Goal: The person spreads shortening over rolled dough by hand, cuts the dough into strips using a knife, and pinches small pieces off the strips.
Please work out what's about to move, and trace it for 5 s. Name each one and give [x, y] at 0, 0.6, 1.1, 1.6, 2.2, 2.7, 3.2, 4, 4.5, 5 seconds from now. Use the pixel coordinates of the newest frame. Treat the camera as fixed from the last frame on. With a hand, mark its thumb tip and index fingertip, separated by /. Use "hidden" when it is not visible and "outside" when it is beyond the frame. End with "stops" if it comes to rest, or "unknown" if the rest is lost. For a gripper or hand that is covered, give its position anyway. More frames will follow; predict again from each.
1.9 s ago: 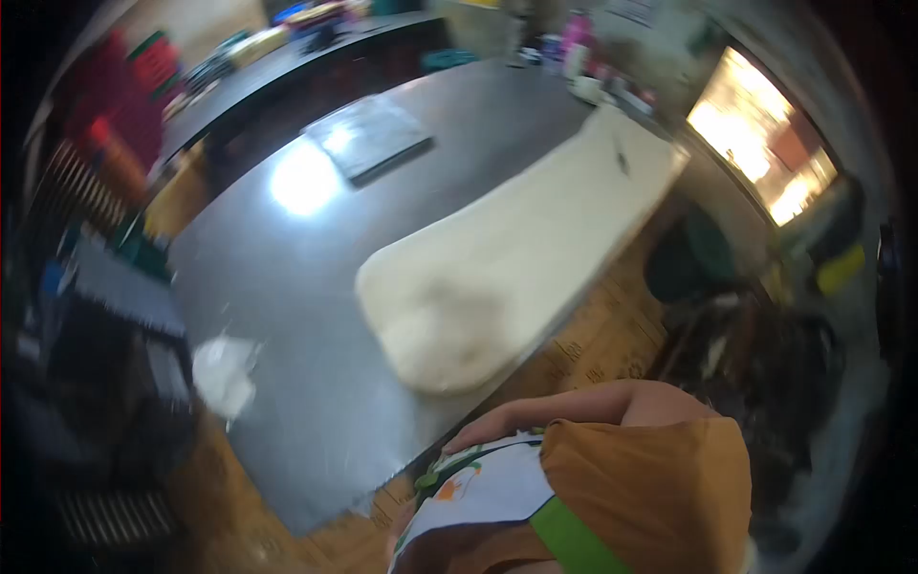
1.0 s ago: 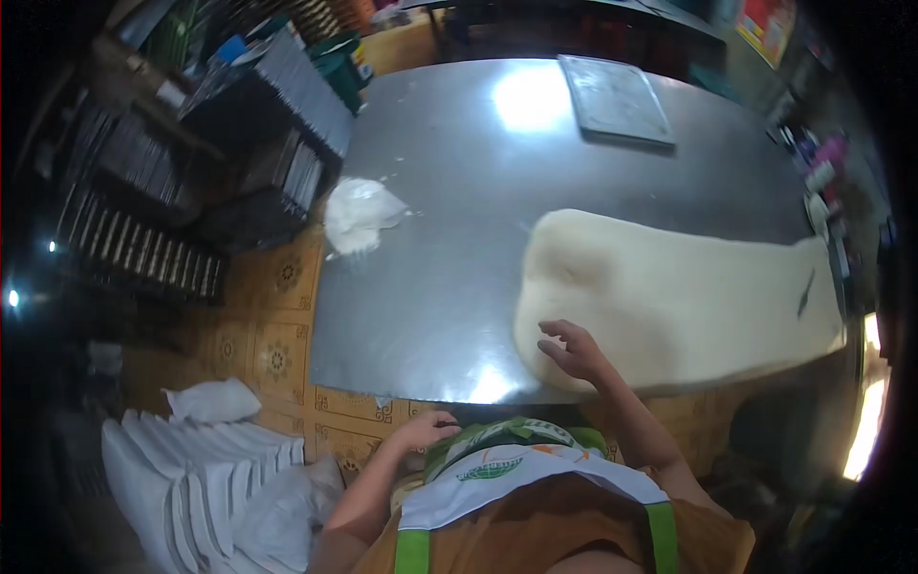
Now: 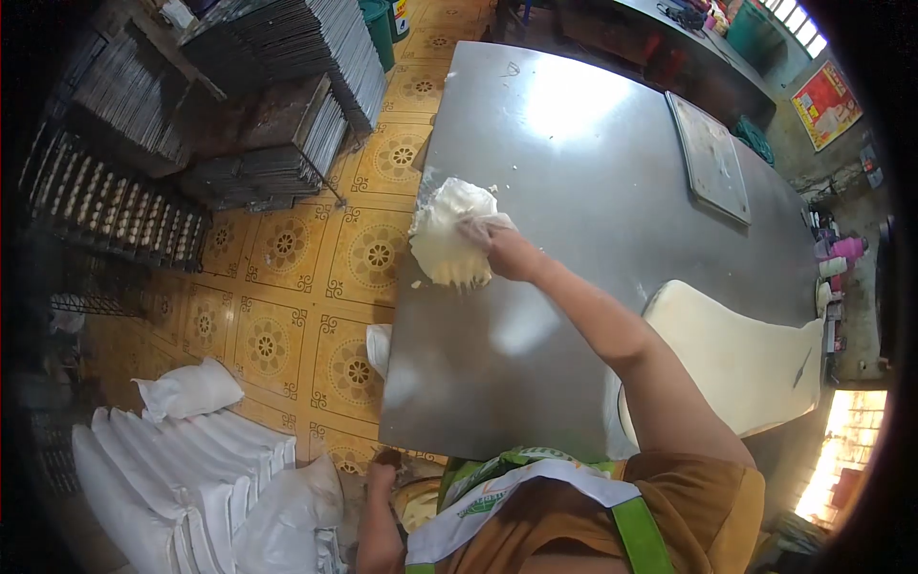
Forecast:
clear plastic bag: [480, 232] [497, 280] [524, 283] [511, 296] [506, 294] [687, 312] [726, 343] [746, 339] [790, 373] [796, 375]
left hand: [391, 455]/[391, 453] [394, 448]/[396, 444] [383, 462]/[385, 456] [382, 469]/[382, 466] [386, 468]/[387, 464] [425, 468]/[424, 464] [522, 477]/[510, 473] [509, 499]/[511, 492] [577, 471]/[570, 468] [658, 474]/[651, 476]
right hand: [482, 246]/[458, 224] [506, 317]/[499, 283] [495, 290]/[510, 250] [491, 295]/[492, 270] [471, 286]/[470, 273] [631, 301]/[629, 300] [676, 331]/[687, 314] [710, 316]/[714, 309] [765, 352]/[762, 346] [769, 357]/[769, 354]

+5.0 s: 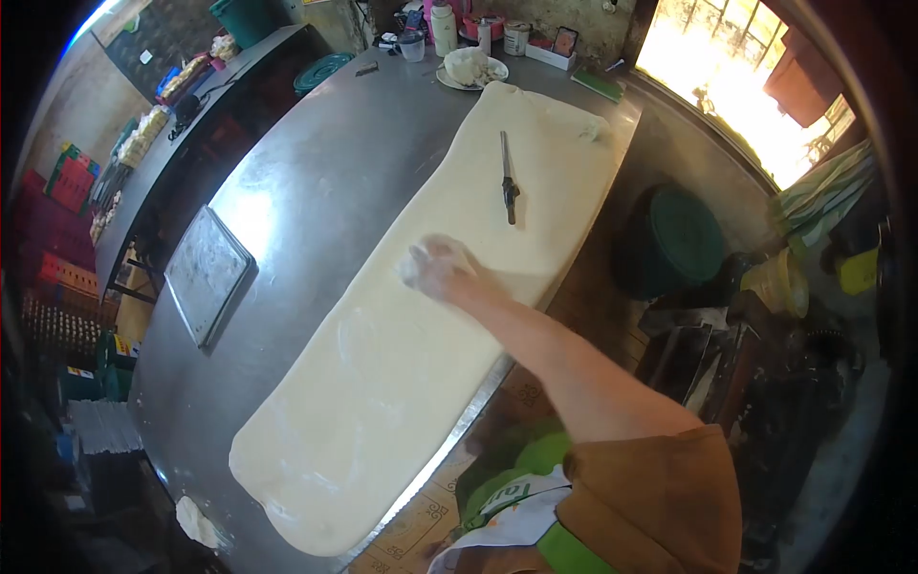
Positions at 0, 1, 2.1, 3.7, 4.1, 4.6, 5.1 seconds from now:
clear plastic bag: [435, 267] [502, 340] [511, 114] [552, 238] [566, 235] [574, 134] [469, 164]
long black-handled knife: [508, 179] [509, 166] [373, 210] stops
left hand: [426, 530]/[428, 533] [525, 206]/[508, 185] [416, 240]/[400, 216] [447, 379]/[434, 361] [418, 402]/[404, 387] [461, 307]/[450, 299] [515, 460]/[511, 465]
right hand: [417, 281]/[411, 280] [469, 334]/[450, 325] [516, 107]/[521, 111] [547, 242]/[540, 225] [565, 235]/[564, 215] [549, 147]/[559, 129] [459, 169]/[461, 164]

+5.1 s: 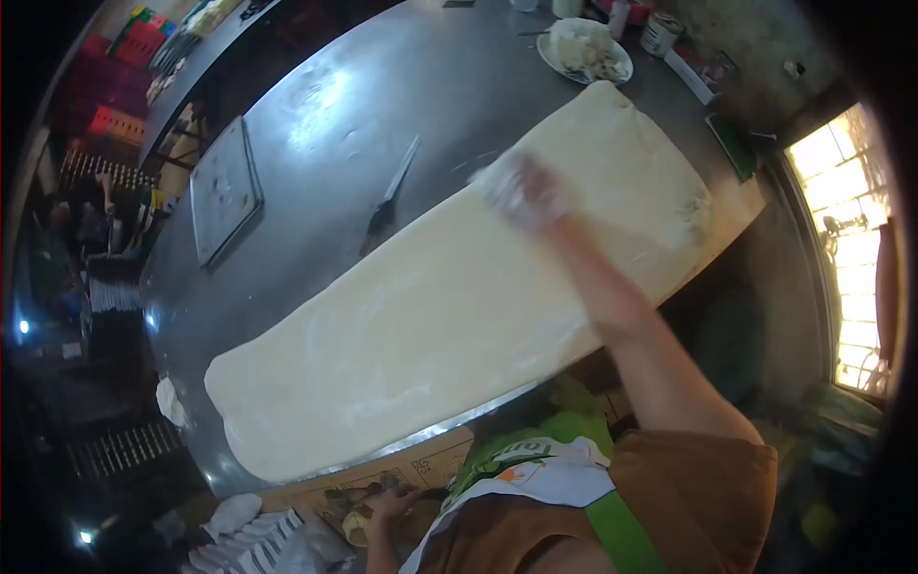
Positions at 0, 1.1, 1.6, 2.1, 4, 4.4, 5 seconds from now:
clear plastic bag: [519, 191] [394, 335] [478, 202] [461, 255] [408, 294] [525, 299] [208, 417]
left hand: [420, 491]/[418, 490] [378, 486]/[381, 484] [429, 475]/[423, 473] [418, 503]/[420, 502] [350, 491]/[352, 486] [354, 488]/[358, 490] [235, 485]/[235, 482]
right hand: [503, 193]/[510, 185] [392, 341]/[387, 319] [481, 196]/[484, 176] [445, 274]/[431, 240] [395, 309]/[401, 279] [536, 296]/[537, 271] [221, 422]/[211, 408]

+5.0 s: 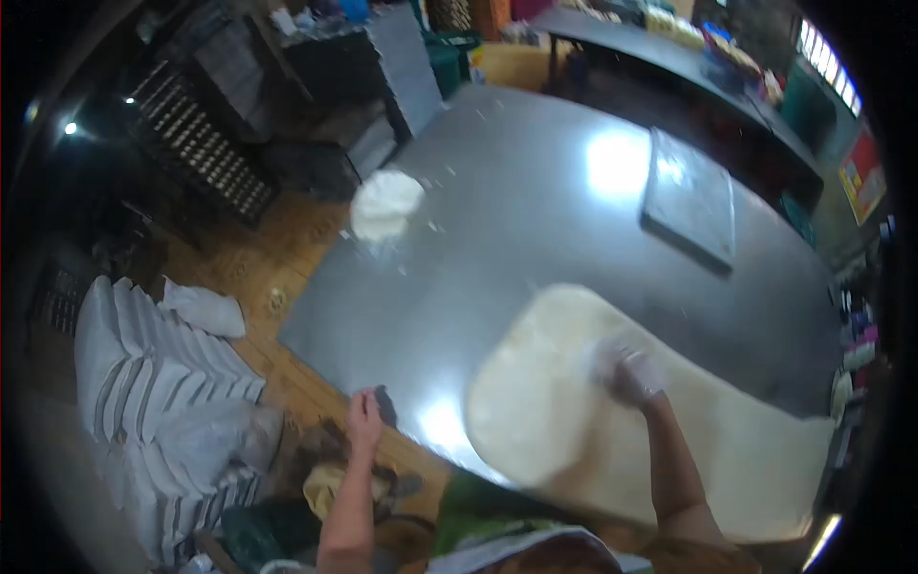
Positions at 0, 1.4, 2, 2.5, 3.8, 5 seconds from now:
clear plastic bag: [624, 370] [401, 220] stops
long black-handled knife: hidden hidden [796, 379] [781, 459] [717, 538] [654, 569]
large rolled dough sheet: [638, 423] [659, 433] [693, 450] [704, 453] stops
left hand: [372, 392]/[372, 386] [496, 415]/[498, 403] [590, 437]/[577, 397] unknown
right hand: [586, 377]/[583, 344] [529, 335]/[553, 343] [774, 379]/[783, 379] [762, 463]/[762, 460] [686, 571]/[708, 552] outside

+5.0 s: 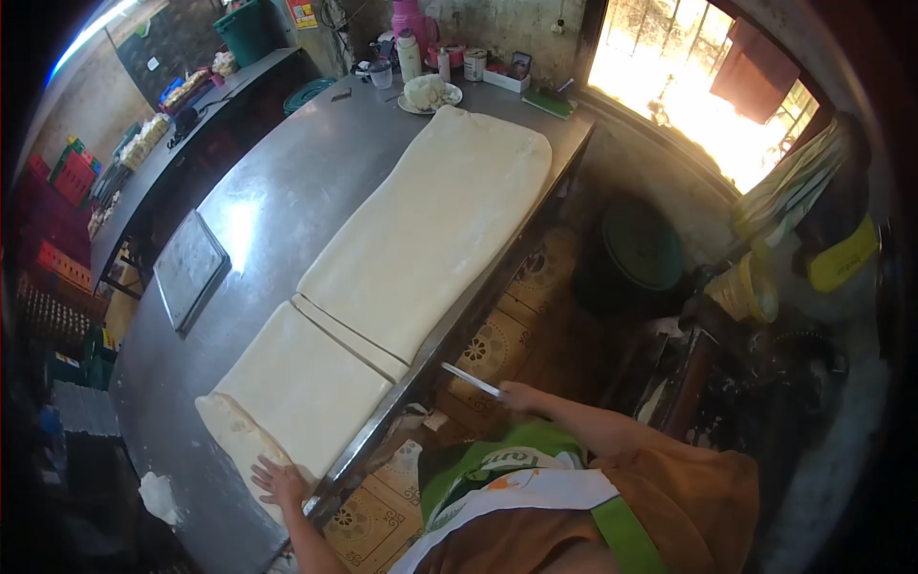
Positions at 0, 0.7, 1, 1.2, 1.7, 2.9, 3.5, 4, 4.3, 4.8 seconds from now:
long black-handled knife: [485, 386] [460, 324] [344, 285] [319, 280] [494, 395] [539, 393] [361, 312] [336, 258] [370, 284] [511, 357]
right hand: [495, 396]/[501, 400] [440, 350]/[440, 343] [337, 301]/[321, 282] [328, 294]/[311, 276] [500, 400]/[473, 377] [531, 398]/[534, 395] [356, 330]/[344, 310] [331, 268]/[319, 254] [380, 298]/[362, 280] [529, 373]/[515, 350]

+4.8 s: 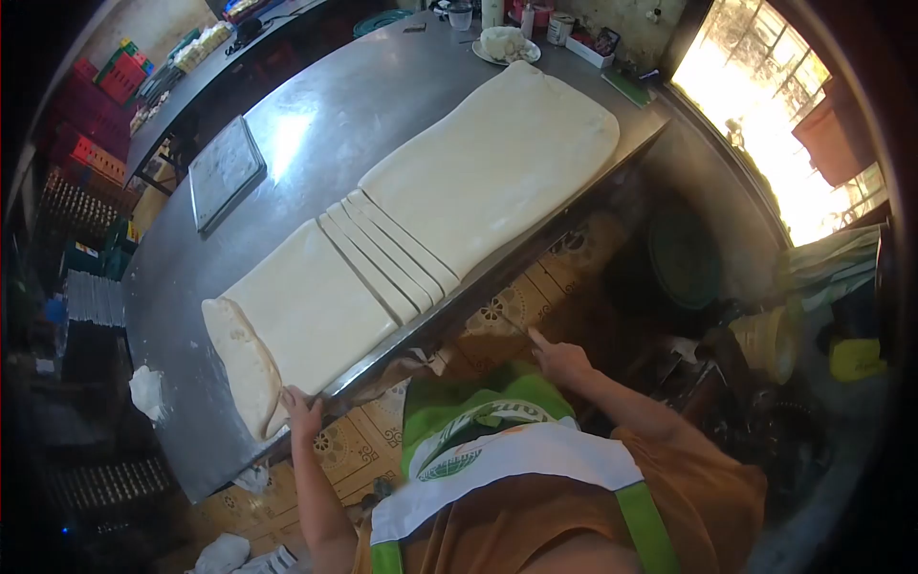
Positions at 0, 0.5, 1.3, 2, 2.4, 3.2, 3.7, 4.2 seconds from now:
long black-handled knife: [525, 329] [469, 183] [508, 161] stops
narrow dough strip: [367, 270] [367, 270] [367, 270] [367, 270] [367, 270] [373, 278] [362, 267] [409, 235]
left hand: [315, 401]/[285, 382] [321, 405]/[289, 387] [322, 404]/[292, 391] [404, 468]/[382, 463] [438, 446]/[429, 452] [346, 327]/[341, 319] [358, 252]/[337, 225] [385, 263]/[371, 248]
right hand: [538, 352]/[530, 324] [461, 207]/[468, 177] [519, 212]/[521, 180] [333, 126]/[338, 101] [345, 139]/[343, 123] [351, 251]/[347, 244] [346, 255]/[345, 239] [401, 175]/[410, 149]

